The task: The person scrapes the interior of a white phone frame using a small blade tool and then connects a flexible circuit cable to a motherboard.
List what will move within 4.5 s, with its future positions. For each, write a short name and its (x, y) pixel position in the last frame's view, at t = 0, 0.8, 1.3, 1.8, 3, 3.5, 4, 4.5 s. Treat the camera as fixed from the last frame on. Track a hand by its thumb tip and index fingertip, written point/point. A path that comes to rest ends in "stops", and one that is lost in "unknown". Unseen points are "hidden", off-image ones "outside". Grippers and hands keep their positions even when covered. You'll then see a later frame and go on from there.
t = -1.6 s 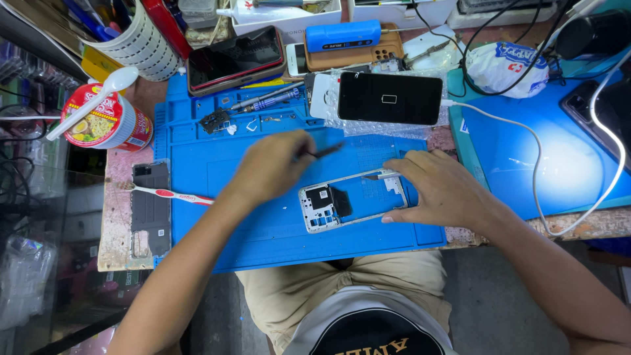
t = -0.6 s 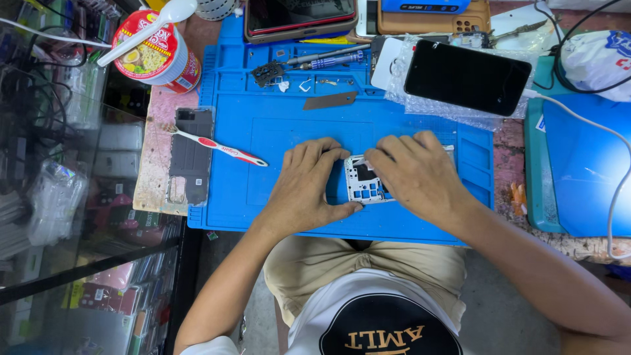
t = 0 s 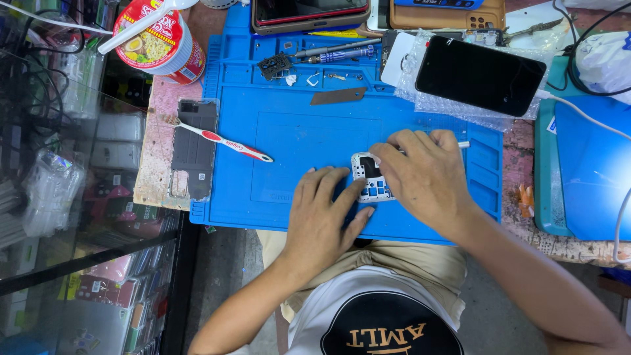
small craft knife with silver handle: (419, 149) (376, 162) hidden hidden hidden hidden hidden hidden
right hand: (379, 164)/(375, 152) (366, 169)/(372, 166) (369, 163)/(371, 158) (371, 162)/(373, 159) (368, 164)/(373, 163) stops

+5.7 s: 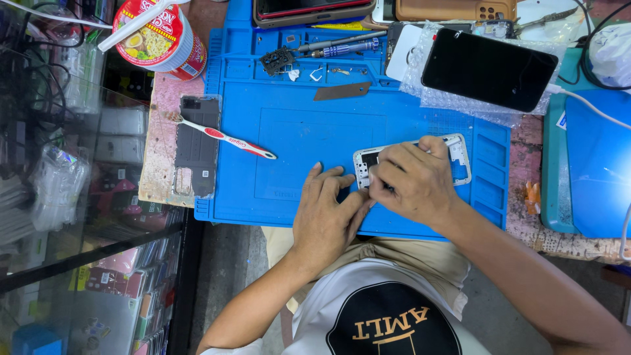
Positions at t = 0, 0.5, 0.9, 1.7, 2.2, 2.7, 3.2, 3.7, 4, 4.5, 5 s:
right hand: (373, 174)/(378, 174) (370, 158)/(371, 155) (374, 161)/(376, 158) (369, 159)/(373, 158) (374, 161)/(378, 159) (369, 159)/(374, 159) (371, 165)/(376, 165) (369, 156)/(374, 156) (369, 161)/(374, 160) (372, 160)/(377, 161) (372, 159)/(379, 159)

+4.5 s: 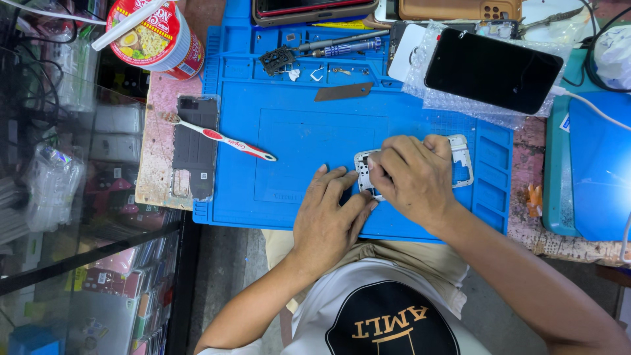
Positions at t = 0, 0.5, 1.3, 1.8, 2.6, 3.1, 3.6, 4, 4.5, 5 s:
left hand: (375, 207)/(365, 198) (374, 208)/(365, 198) (357, 156)/(352, 153) (323, 131)/(307, 131) (368, 203)/(352, 147) (367, 202)/(354, 150) (368, 200)/(354, 147) (208, 56)/outside (182, 50)/outside (190, 55)/outside
right hand: (373, 162)/(378, 163) (373, 160)/(380, 161) (386, 138)/(389, 138) (380, 142)/(382, 140) (372, 174)/(377, 174) (372, 180)/(377, 179) (373, 183)/(376, 182) (374, 179)/(381, 181) stops

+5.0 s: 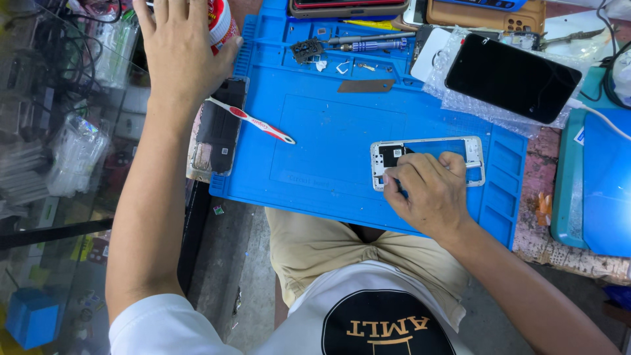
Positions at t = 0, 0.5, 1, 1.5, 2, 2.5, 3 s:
left hand: (230, 43)/outside (375, 191)/(378, 143) (376, 194)/(360, 113) (375, 193)/(361, 115) (375, 192)/(366, 120) (368, 193)/(382, 150) (371, 184)/(377, 163)
right hand: (386, 177)/(393, 179) (385, 175)/(390, 174) (384, 172)/(391, 175) (385, 176)/(390, 177) (385, 174)/(391, 175) (386, 178)/(392, 180) (397, 194)/(423, 134)

